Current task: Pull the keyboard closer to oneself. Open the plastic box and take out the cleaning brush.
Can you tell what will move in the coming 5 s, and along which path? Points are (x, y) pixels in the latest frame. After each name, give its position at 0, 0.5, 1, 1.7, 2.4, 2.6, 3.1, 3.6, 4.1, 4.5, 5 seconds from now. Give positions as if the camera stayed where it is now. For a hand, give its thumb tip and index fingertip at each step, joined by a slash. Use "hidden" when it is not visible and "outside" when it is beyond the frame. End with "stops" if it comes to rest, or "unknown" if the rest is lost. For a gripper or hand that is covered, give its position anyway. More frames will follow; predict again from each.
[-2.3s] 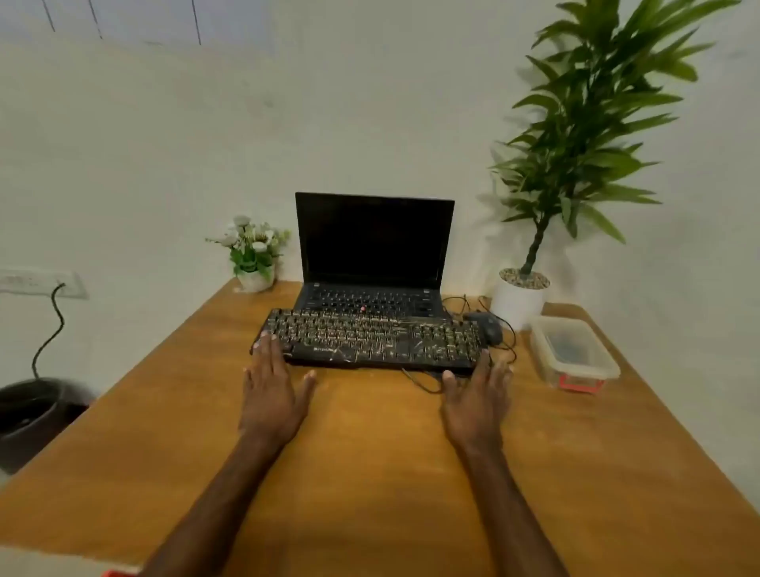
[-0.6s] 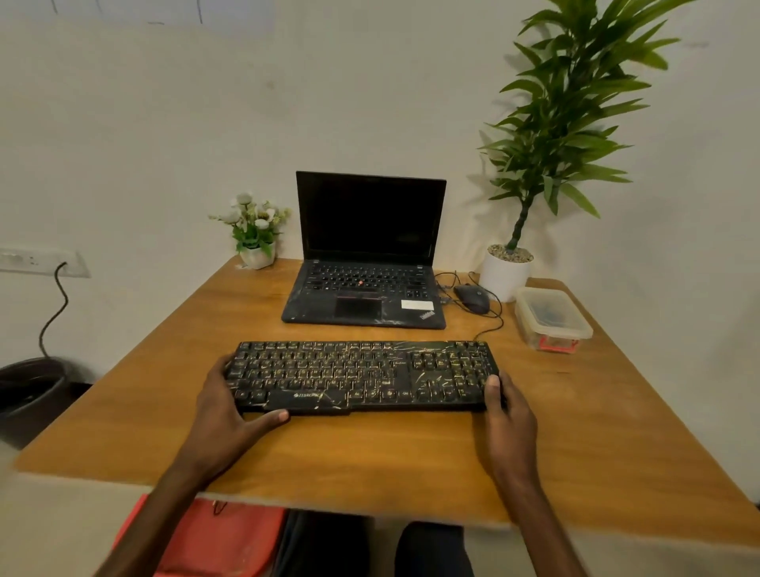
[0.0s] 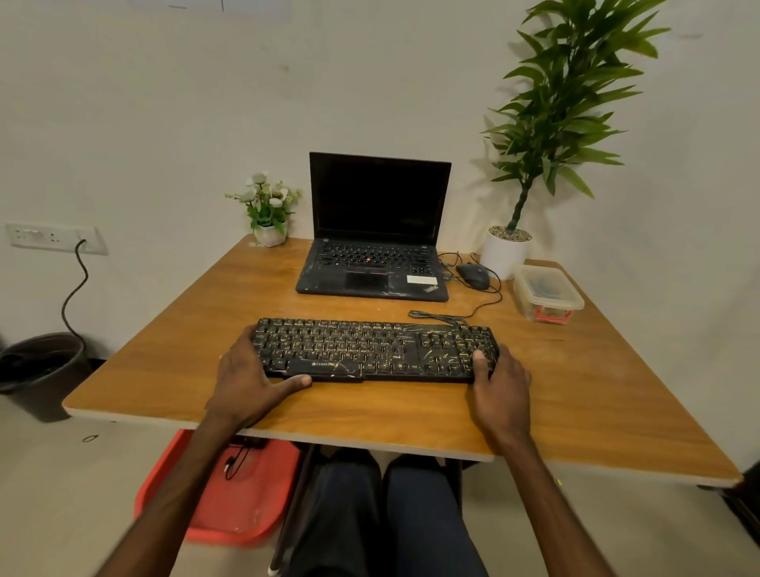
black keyboard with gold markings: (374, 350) (373, 348) (353, 358) stops
clear plastic box with red latches: (546, 301) (546, 301) (546, 301) (546, 299) (556, 332) (555, 345) (553, 353) (559, 365) (556, 355) stops
translucent plastic box lid: (549, 287) (549, 287) (549, 287) (549, 286) (558, 317) (558, 331) (555, 339) (562, 351) (560, 342) (560, 345) (602, 324)
left hand: (315, 381)/(256, 326) (316, 379)/(273, 327) (490, 348)/(473, 300) (547, 304)/(527, 281) (558, 360)/(532, 315) (557, 382)/(533, 332) (549, 386)/(522, 336) (553, 395)/(542, 354) (548, 403)/(531, 341) (542, 405)/(525, 340) (551, 392)/(529, 336)
right hand: (480, 351)/(497, 345) (467, 355)/(494, 343) (507, 342)/(534, 332) (599, 300)/(610, 301) (589, 339)/(599, 331) (595, 352)/(608, 342) (591, 363)/(598, 349) (610, 378)/(609, 360) (531, 360)/(535, 337) (532, 370)/(539, 351) (653, 321)/(624, 318)

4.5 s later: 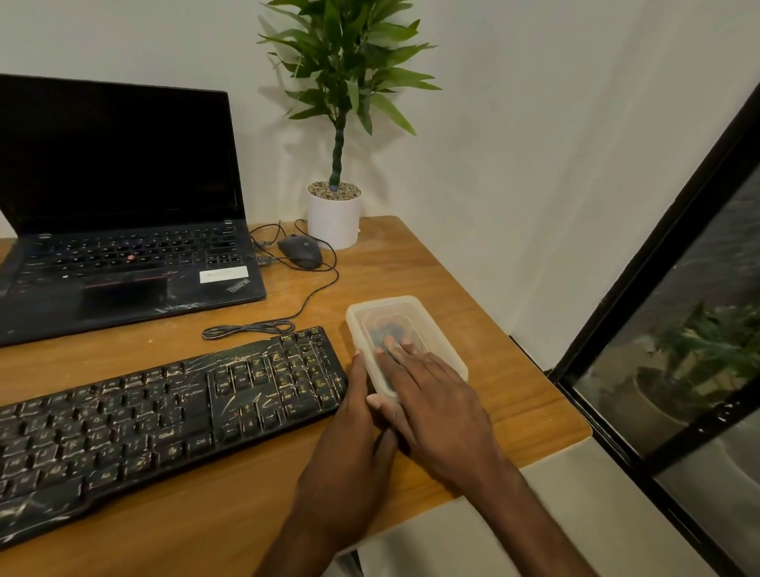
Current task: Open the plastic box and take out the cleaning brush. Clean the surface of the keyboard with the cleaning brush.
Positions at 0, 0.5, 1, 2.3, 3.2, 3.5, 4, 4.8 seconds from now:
black keyboard with gold markings: (137, 425) (137, 425) (137, 425) (137, 425) (137, 425) (137, 425) (112, 436) (113, 435)
translucent plastic box lid: (405, 341) (448, 309) (466, 346) stops
black cleaning brush: hidden (398, 360) (398, 360) (288, 403) (283, 419) (282, 413) (297, 403) (291, 412)
left hand: (398, 425)/(362, 344) (404, 410)/(365, 341) (407, 414)/(367, 345) (251, 437)/(244, 386) (271, 462)/(265, 423) (289, 459)/(273, 429) (239, 376)/(225, 327) (260, 449)/(235, 324)
right hand: (375, 389)/(384, 350) (504, 296)/(471, 292) (505, 337)/(502, 341) (290, 377)/(286, 348) (284, 429)/(325, 362) (281, 424)/(323, 354) (299, 410)/(336, 346) (287, 432)/(336, 348)

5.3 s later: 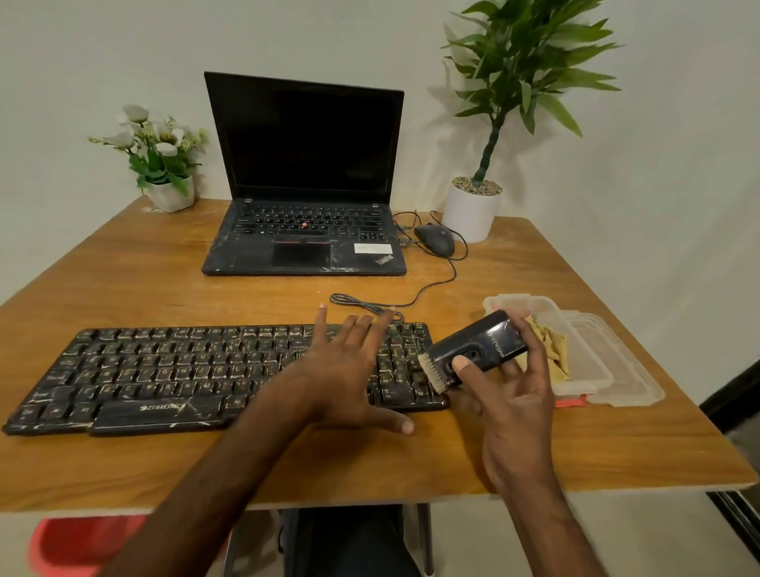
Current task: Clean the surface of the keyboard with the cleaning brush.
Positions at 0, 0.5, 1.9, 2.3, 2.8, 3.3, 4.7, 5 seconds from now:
black keyboard with gold markings: (237, 376) (228, 377) (227, 377) stops
black cleaning brush: (474, 351) (459, 374) (454, 349) (437, 371) (442, 348) (435, 372) (436, 319) (436, 319)
left hand: (413, 423)/(391, 303) (417, 415)/(387, 301) (407, 426)/(385, 308) (405, 429)/(384, 310) (404, 427)/(382, 310) (405, 427)/(382, 309) (392, 399)/(359, 349) (393, 400)/(360, 349)
right hand: (457, 367)/(506, 311) (450, 401)/(463, 335) (448, 375)/(451, 313) (435, 394)/(429, 331) (441, 374)/(429, 317) (433, 395)/(433, 329) (430, 341)/(425, 282) (432, 341)/(424, 285)

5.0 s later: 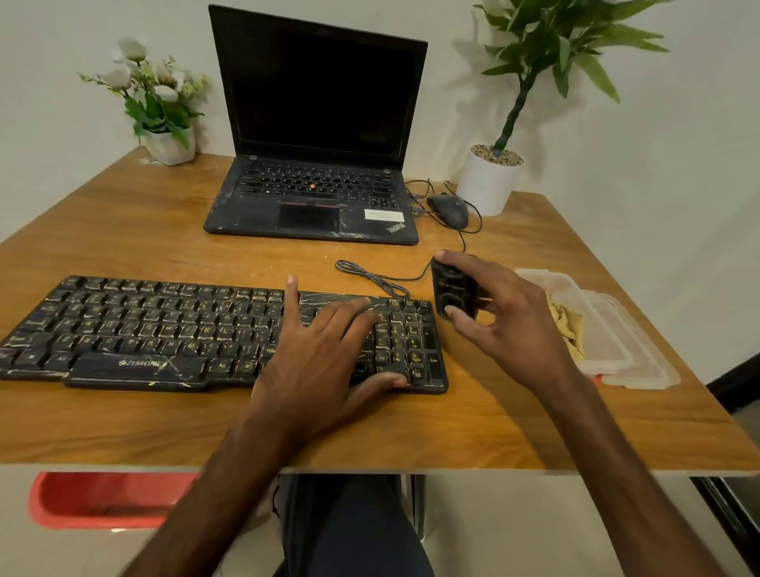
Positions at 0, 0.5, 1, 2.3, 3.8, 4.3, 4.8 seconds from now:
black cleaning brush: (454, 289) (447, 294) (440, 286) (453, 285) (441, 329) (447, 327) (415, 358)
left hand: (405, 369)/(370, 318) (403, 369)/(370, 323) (401, 371)/(368, 328) (402, 365)/(365, 316) (400, 364)/(365, 317) (407, 387)/(368, 315) (407, 384)/(369, 312)
right hand: (447, 312)/(445, 252) (437, 315)/(447, 255) (431, 305)/(441, 244) (443, 305)/(449, 247) (431, 354)/(449, 284) (439, 350)/(439, 285) (408, 385)/(409, 313)

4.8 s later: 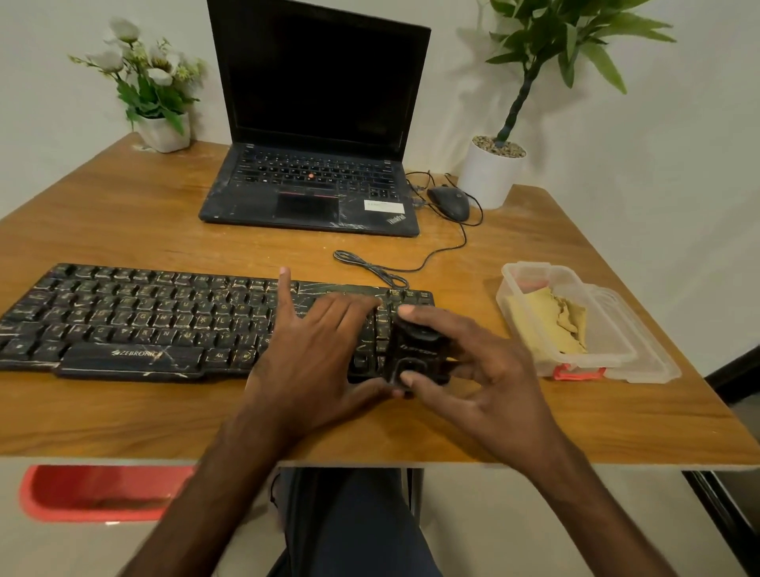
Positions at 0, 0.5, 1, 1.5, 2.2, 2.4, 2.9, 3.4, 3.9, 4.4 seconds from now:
black cleaning brush: (418, 351) (423, 319) (399, 338) (431, 308) (414, 311) (428, 274) (411, 291) (428, 251) (403, 260) (422, 255)
left hand: (408, 378)/(369, 304) (409, 381)/(369, 294) (410, 377)/(368, 289) (409, 375)/(363, 284) (405, 367)/(361, 284) stops
right hand: (410, 378)/(413, 304) (417, 341)/(418, 276) (396, 359)/(393, 290) (424, 333)/(429, 268) (413, 333)/(409, 270) (422, 293)/(423, 234) (408, 309)/(405, 248) (418, 269)/(423, 213) (398, 275)/(398, 219) (414, 273)/(421, 215)

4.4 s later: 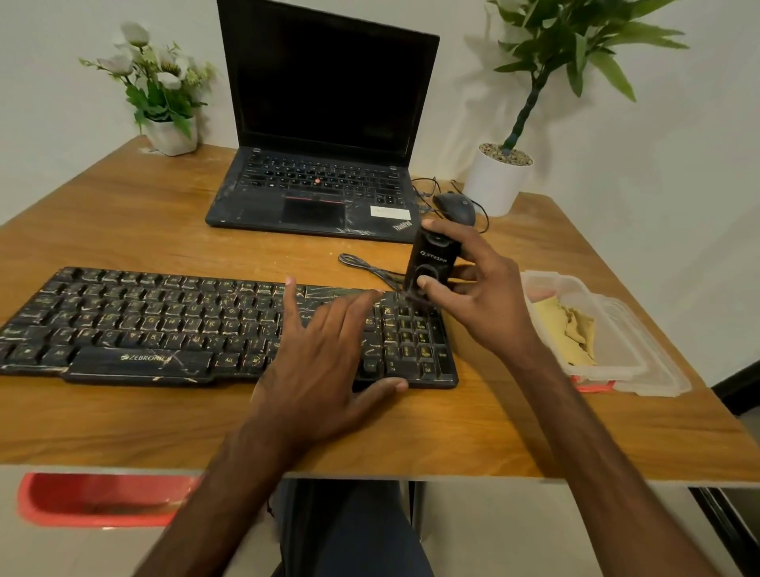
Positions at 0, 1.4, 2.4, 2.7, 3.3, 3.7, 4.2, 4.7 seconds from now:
black cleaning brush: (431, 263) (428, 315) (406, 295) (404, 298) (408, 265) (394, 266) (403, 251) (392, 287)
left hand: (412, 373)/(370, 294) (413, 373)/(372, 288) (412, 374)/(367, 274) (413, 373)/(365, 267) (413, 366)/(364, 266) (393, 351)/(358, 260) stops
right hand: (422, 280)/(430, 223) (420, 345)/(436, 275) (401, 314)/(393, 250) (399, 316)/(396, 254) (402, 282)/(406, 222) (390, 284)/(387, 223) (393, 267)/(393, 207) (389, 302)/(381, 242)

